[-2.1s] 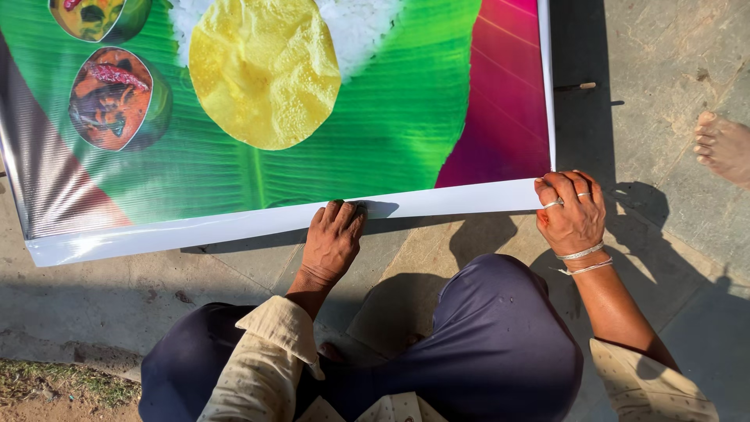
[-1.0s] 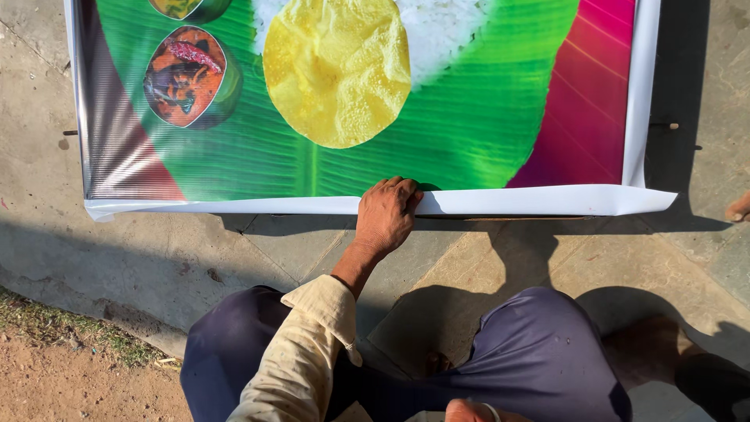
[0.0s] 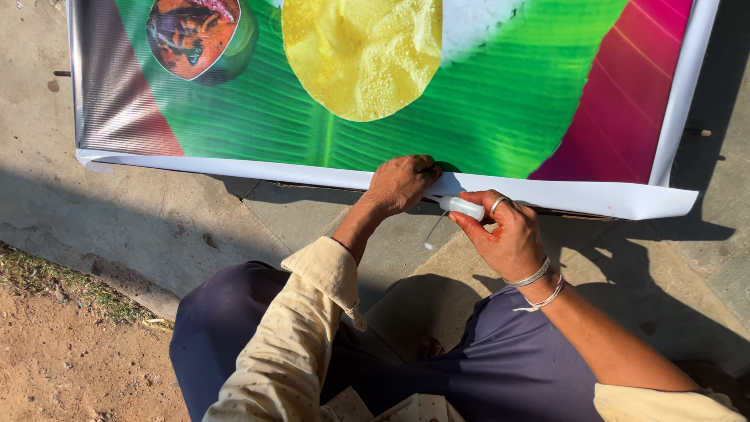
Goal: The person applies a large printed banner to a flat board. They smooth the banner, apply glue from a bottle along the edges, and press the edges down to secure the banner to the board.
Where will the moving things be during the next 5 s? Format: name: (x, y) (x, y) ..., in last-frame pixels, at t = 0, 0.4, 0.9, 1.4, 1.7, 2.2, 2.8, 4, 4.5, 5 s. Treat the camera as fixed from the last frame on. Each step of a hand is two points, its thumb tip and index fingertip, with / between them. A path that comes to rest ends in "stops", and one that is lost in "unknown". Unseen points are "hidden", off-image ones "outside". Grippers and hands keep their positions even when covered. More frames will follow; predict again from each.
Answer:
small white glue bottle: (462, 207) (541, 219) (657, 243) (615, 325) hidden hidden hidden hidden hidden hidden
large printed food banner: (381, 88) (363, 98) (377, 101) (384, 100) (374, 75) (387, 15) (371, 63) (376, 74) (376, 80) (365, 73)
left hand: (440, 169)/(432, 175) (437, 170)/(430, 176) (449, 180)/(424, 187) (431, 205)/(429, 189) (419, 200)/(428, 189) (418, 196)/(427, 186) (427, 215)/(433, 200) (436, 219)/(473, 208) (434, 218)/(469, 209) (439, 214)/(472, 203)
right hand: (453, 216)/(464, 198) (533, 225)/(543, 210) (648, 247)/(662, 233) (621, 344)/(635, 324) outside/(529, 400) (503, 223)/(518, 195) (516, 219)/(518, 227) (494, 162)/(523, 115) (588, 143)/(642, 108) (573, 156)/(625, 106)

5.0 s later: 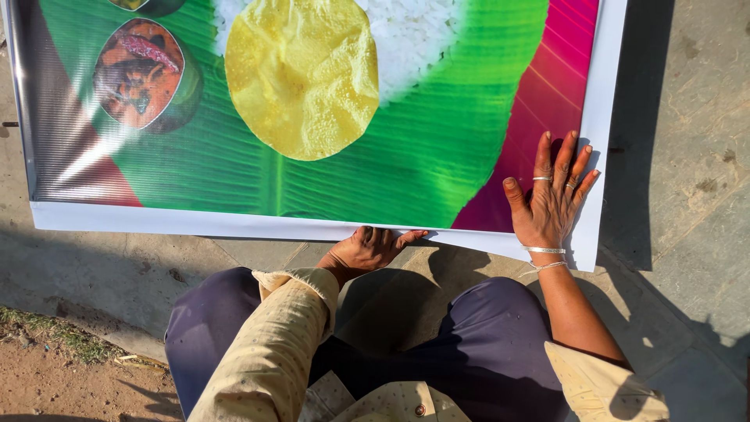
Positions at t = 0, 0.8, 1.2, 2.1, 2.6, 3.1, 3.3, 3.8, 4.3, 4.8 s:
large printed food banner: (311, 115) (320, 128) (316, 141) (313, 134) (310, 121) (314, 132) (318, 135) (316, 141) (323, 149) (333, 139)
left hand: (394, 238)/(421, 229) (400, 240)/(421, 231) (398, 240)/(419, 232) (396, 252)/(393, 239) (396, 253)/(394, 235) (397, 253)/(391, 237) (398, 250)/(393, 236) (395, 254)/(389, 237) (394, 242)/(418, 238) (399, 241)/(405, 230)
right hand: (504, 183)/(547, 134) (481, 196)/(515, 144) (470, 179)/(515, 136) (346, 189)/(368, 140) (348, 185)/(370, 138) (351, 182)/(378, 136) (350, 184)/(375, 139) (352, 184)/(379, 139) (471, 191)/(506, 143) (341, 199)/(354, 144)

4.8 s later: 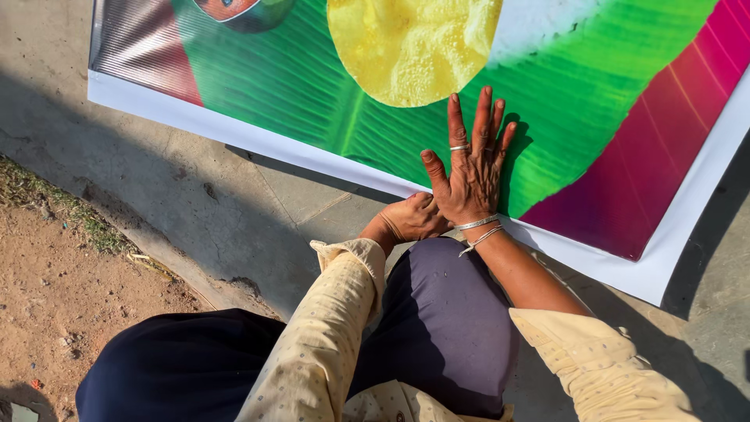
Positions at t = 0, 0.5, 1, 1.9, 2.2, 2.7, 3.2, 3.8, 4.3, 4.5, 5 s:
small white glue bottle: hidden hidden hidden hidden hidden hidden hidden (200, 100) (172, 82) (188, 85) (274, 119)
large printed food banner: (422, 88) (420, 66) (399, 53) (326, 12) outside outside outside outside outside outside outside
left hand: (450, 218)/(458, 208) (420, 234)/(424, 224) (289, 165)/(274, 105) (173, 112)/(173, 80) (178, 110)/(180, 94) (156, 99)/(162, 80) (160, 64)/(166, 66) (195, 61)/(199, 62) (189, 53)/(192, 54) stops
right hand: (422, 153)/(452, 98) (352, 137)/(375, 82) (339, 174)/(344, 107) (345, 183)/(334, 117) (341, 193)/(320, 129) (314, 173)/(309, 108) unknown

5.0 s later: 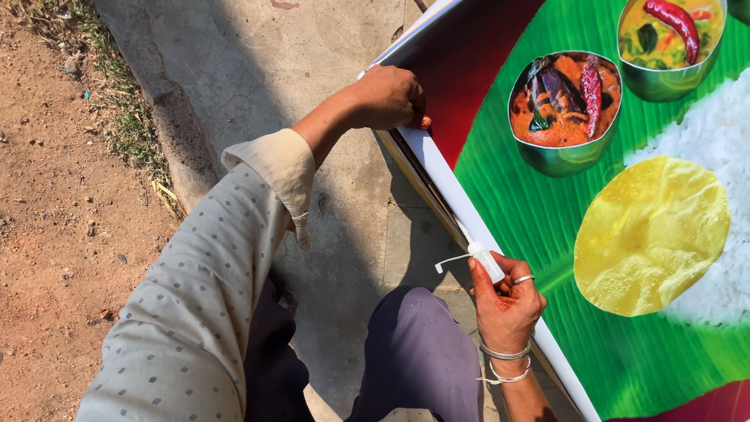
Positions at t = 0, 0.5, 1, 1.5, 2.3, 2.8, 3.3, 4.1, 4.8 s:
small white glue bottle: (485, 263) (520, 335) (506, 377) hidden hidden hidden hidden hidden hidden
large printed food banner: (604, 176) (615, 217) (633, 222) (743, 212) (693, 203) (654, 195) (652, 201) (652, 194) (663, 187)
left hand: (429, 124)/(421, 120) (418, 127)/(411, 122) (410, 126)/(403, 124) (401, 166)/(396, 137) (371, 151)/(378, 146) (378, 151)/(380, 149) (393, 121)/(389, 139) (346, 115)/(380, 133) (351, 111)/(354, 124)
right hand: (475, 262)/(488, 258) (509, 337)/(527, 332) (515, 384)/(519, 361) (500, 330)/(524, 288) (423, 221)/(425, 223) (417, 219)/(421, 220) (418, 223)/(424, 234) (434, 224)/(433, 196) (438, 234)/(424, 204)

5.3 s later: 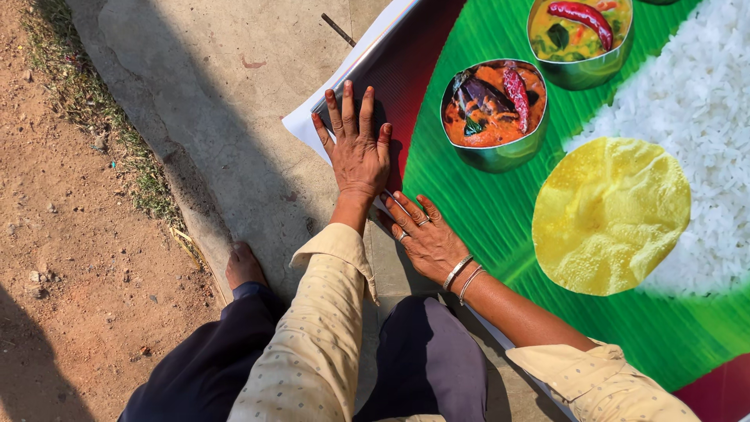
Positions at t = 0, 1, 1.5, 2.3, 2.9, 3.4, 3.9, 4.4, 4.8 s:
left hand: (386, 122)/(364, 86) (397, 124)/(360, 86) (390, 120)/(356, 85) (390, 119)/(356, 84) (355, 113)/(314, 92) (350, 108)/(293, 103) (353, 108)/(294, 102) (398, 120)/(360, 82) (381, 108)/(339, 76)
right hand: (401, 236)/(391, 218) (402, 238)/(384, 216) (396, 248)/(387, 217) (395, 250)/(388, 215) (395, 251)/(386, 213) (394, 250)/(383, 211) (405, 276)/(400, 229) (407, 290)/(405, 238) (405, 293)/(405, 236)

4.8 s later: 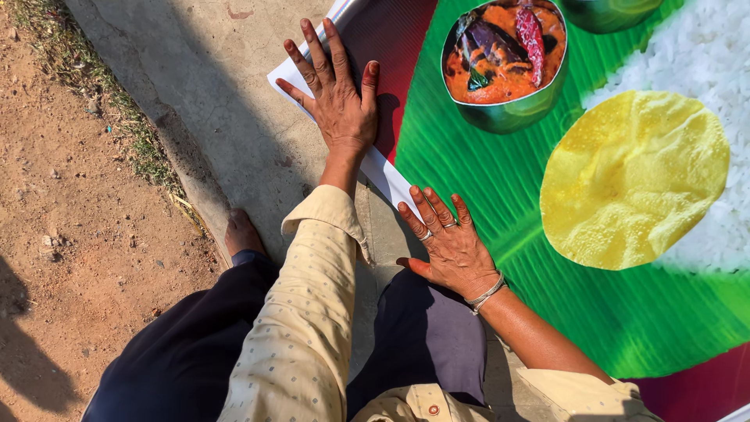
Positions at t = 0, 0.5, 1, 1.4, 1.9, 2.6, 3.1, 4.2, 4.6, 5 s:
left hand: (373, 60)/(325, 22) (347, 39)/(275, 20) (371, 49)/(301, 14) (444, 129)/(403, 70) (444, 152)/(425, 104) (440, 148)/(419, 103) (506, 242)/(499, 189) (407, 145)/(418, 100) (378, 7)/(359, 11) (371, 14)/(372, 1)
right hand: (400, 263)/(399, 202) (399, 263)/(400, 203) (399, 265)/(402, 201) (398, 258)/(421, 189) (394, 241)/(439, 176) (445, 289)/(491, 250) (444, 279)/(500, 247) (511, 223)/(561, 219) (506, 223)/(558, 219) (499, 221)/(553, 219)

